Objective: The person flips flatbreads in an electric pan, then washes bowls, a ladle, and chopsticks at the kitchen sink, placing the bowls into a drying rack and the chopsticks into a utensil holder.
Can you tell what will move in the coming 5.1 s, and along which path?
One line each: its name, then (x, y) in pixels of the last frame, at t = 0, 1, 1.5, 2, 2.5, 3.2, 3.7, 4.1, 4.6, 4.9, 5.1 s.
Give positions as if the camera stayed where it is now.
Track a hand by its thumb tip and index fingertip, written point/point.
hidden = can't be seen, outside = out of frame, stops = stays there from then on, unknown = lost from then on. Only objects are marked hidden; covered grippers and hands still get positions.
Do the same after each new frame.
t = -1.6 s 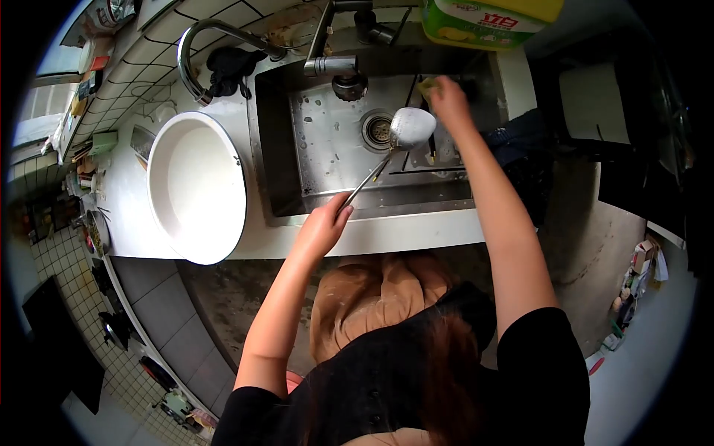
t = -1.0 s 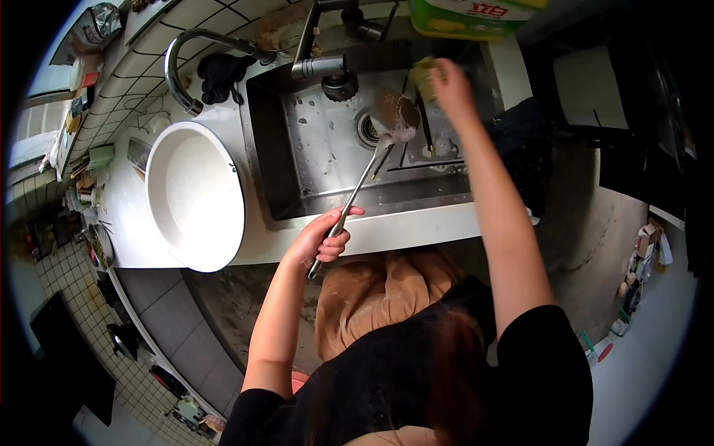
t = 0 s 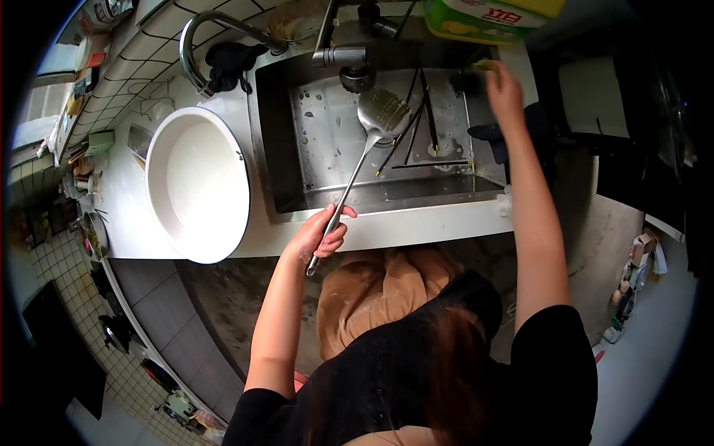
long-handled metal spatula ladle: (361, 164) (343, 169) (336, 149) (365, 113) (434, 86) (354, 131) (330, 172) (332, 168) (347, 173) (333, 170) (334, 170)
yellow-green scouring cloth: (485, 68) (516, 94) stops
left hand: (334, 204)/(353, 216) (332, 213)/(342, 212) (326, 199)/(319, 181) (332, 159)/(335, 140) (408, 105)/(393, 106) (318, 179)/(307, 176) (311, 216)/(302, 214) (311, 213)/(302, 210) (321, 211)/(326, 221) (314, 202)/(316, 218) (316, 202)/(318, 219)
right hand: (488, 73)/(490, 63) (378, 81)/(382, 68) (370, 64)/(351, 72) (385, 79)/(372, 77) (466, 66)/(448, 56) (381, 106)/(377, 97) (334, 124)/(339, 98) (343, 118)/(347, 96) (368, 97)/(366, 89) (351, 83)/(352, 91) (349, 87)/(348, 93)

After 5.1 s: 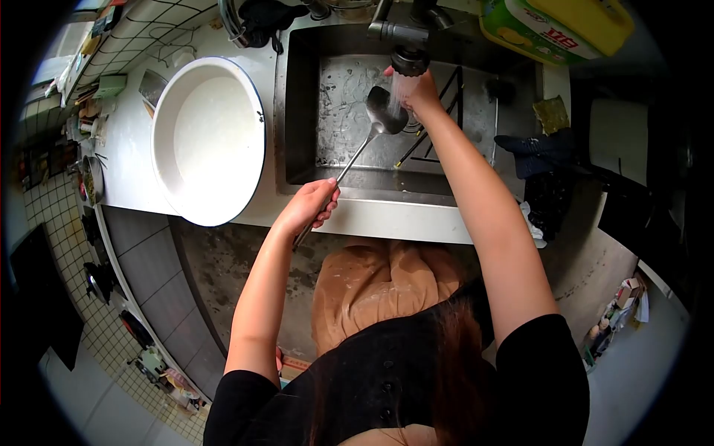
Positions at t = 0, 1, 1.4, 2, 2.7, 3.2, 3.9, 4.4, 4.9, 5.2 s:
long-handled metal spatula ladle: (360, 151) (383, 153) (439, 209) (582, 354) hidden hidden hidden hidden hidden hidden
bunch of black gold-tipped chopsticks: (426, 137) (426, 137) (426, 137) (426, 137) (426, 137) (426, 137) (426, 137) (426, 137) (452, 103) (452, 108)
left hand: (335, 180)/(333, 199) (356, 189)/(368, 190) (440, 220)/(444, 223) (499, 298)/(504, 291) (523, 251)/(514, 219) (552, 245)/(551, 210) (555, 244)/(540, 219) (451, 157)/(432, 143) (428, 128)/(419, 120) (425, 123)/(422, 124)
right hand: (392, 68)/(390, 74) (435, 131)/(436, 123) (432, 277)/(448, 260) (553, 376)/(549, 366) (667, 329)/(667, 314) unknown

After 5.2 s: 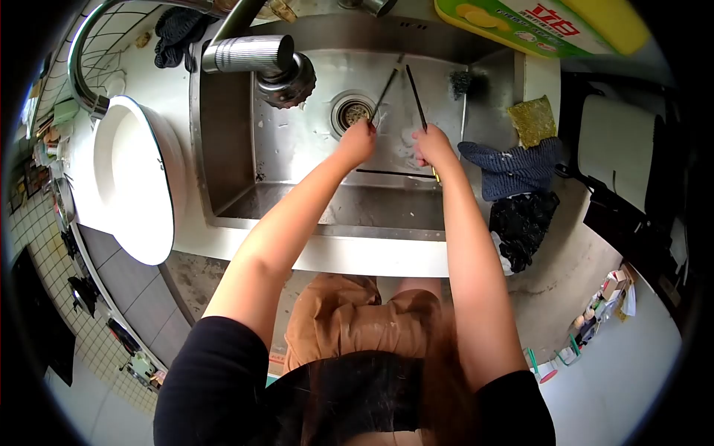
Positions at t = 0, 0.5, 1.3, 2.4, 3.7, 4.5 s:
bunch of black gold-tipped chopsticks: (402, 113) (362, 124) (304, 170) (330, 138) (289, 144) (291, 140)
metal faucet lever handle: (375, 1) (375, 1) (375, 1) (364, 3) (338, 2) (338, 2)
left hand: (370, 130)/(368, 130) (364, 121)/(382, 120) (307, 157)/(318, 151) (322, 113)/(334, 109) (281, 162)/(302, 170) (266, 154)/(288, 148)
right hand: (417, 133)/(414, 136) (374, 152)/(371, 155) (395, 180)/(389, 172) (394, 58)/(398, 13) (289, 55)/(289, 75) (298, 76)/(297, 89)

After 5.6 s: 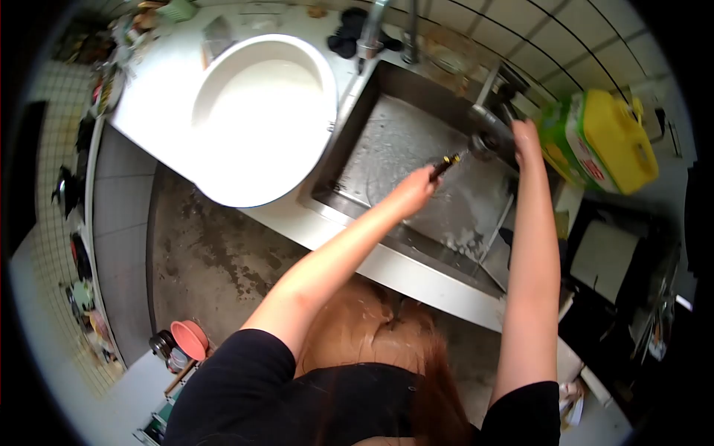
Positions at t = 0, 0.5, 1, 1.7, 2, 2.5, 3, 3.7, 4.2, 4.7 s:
bunch of black gold-tipped chopsticks: (443, 167) (414, 282) (230, 321) (101, 238) (117, 158) (112, 54) outside outside (149, 2) (148, 3)
metal faucet lever handle: (509, 113) (495, 180) hidden hidden hidden hidden hidden hidden hidden hidden
left hand: (439, 181)/(434, 179) (419, 279)/(416, 260) (242, 326)/(248, 313) (98, 262)/(85, 251) (106, 223)/(105, 215) (95, 171)/(99, 168) (97, 118)/(101, 115) (91, 112)/(93, 110) (90, 115)/(92, 113) (94, 107)/(89, 103)
right hand: (511, 124)/(518, 118) (423, 301)/(425, 270) (256, 325)/(241, 307) (104, 243)/(106, 239) (122, 156)/(126, 161) (122, 48)/(125, 51) outside outside (154, 1)/outside (132, 37)/(138, 23)

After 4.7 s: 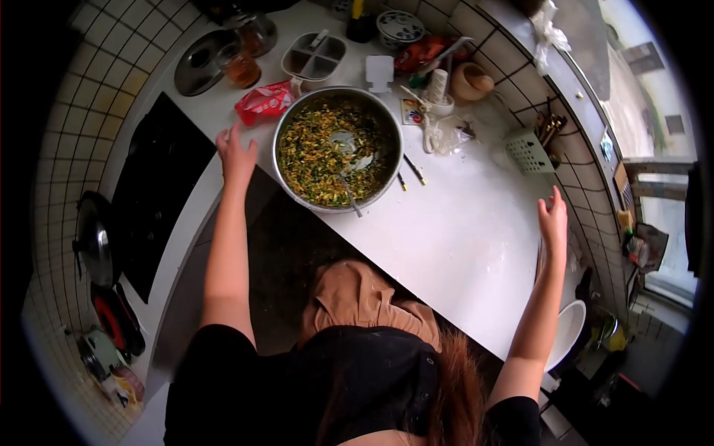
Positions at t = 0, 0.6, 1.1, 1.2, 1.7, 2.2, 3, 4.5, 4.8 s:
pair of black gold-tipped chopsticks: (408, 172) (408, 172) (408, 172) (410, 171) (411, 157) (461, 221) (471, 252) (506, 425) (520, 415)
red and white plastic packet: (266, 101) (252, 96) (401, 211) (394, 217) (373, 229) (404, 240) (439, 239) (434, 216) (434, 216)
left hand: (253, 142)/(239, 122) (233, 117)/(227, 114) (366, 216)/(362, 212) (361, 225)/(356, 221) (340, 237)/(336, 234) (376, 241)/(373, 236) (422, 236)/(425, 232) (495, 435)/(490, 433) (516, 421)/(511, 424)
right hand: (542, 200)/(555, 186) (522, 275)/(530, 263) (432, 214)/(439, 206) (418, 195)/(431, 187) (411, 196)/(412, 197) (443, 256)/(447, 257) (452, 283)/(451, 287) (489, 437)/(489, 434) (507, 424)/(507, 422)

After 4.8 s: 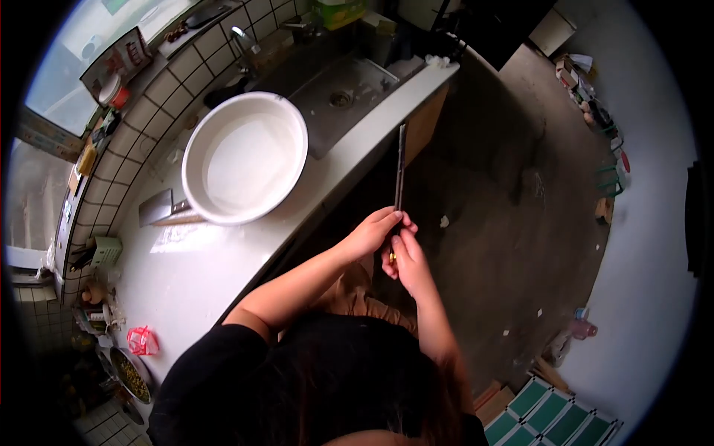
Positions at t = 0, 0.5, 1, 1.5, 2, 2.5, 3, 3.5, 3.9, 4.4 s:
yellow-green scouring cloth: hidden (386, 27) (386, 27) (386, 27) (386, 27) (361, 37) (332, 69) (342, 52) (336, 65) (368, 12)
pair of black gold-tipped chopsticks: (399, 187) (350, 96) (343, 79) (344, 59) (358, 57) (347, 58) stops
metal faucet lever handle: hidden (315, 17) (313, 26) (309, 34) stops
left hand: (395, 210)/(403, 222) (355, 111)/(363, 111) (351, 86)/(353, 86) (351, 65)/(353, 66) (365, 67)/(369, 68) (357, 69)/(361, 69) (354, 70)/(362, 73) (354, 71)/(362, 74) (358, 69)/(366, 76) (353, 73)/(362, 76)
right hand: (393, 237)/(387, 239) (412, 103)/(408, 104) (326, 27)/(309, 21) (334, 44)/(331, 42) (349, 36)/(348, 41) (362, 34)/(362, 37) (334, 53)/(336, 65) (343, 39)/(339, 49) (336, 54)/(338, 64) (371, 17)/(370, 14)

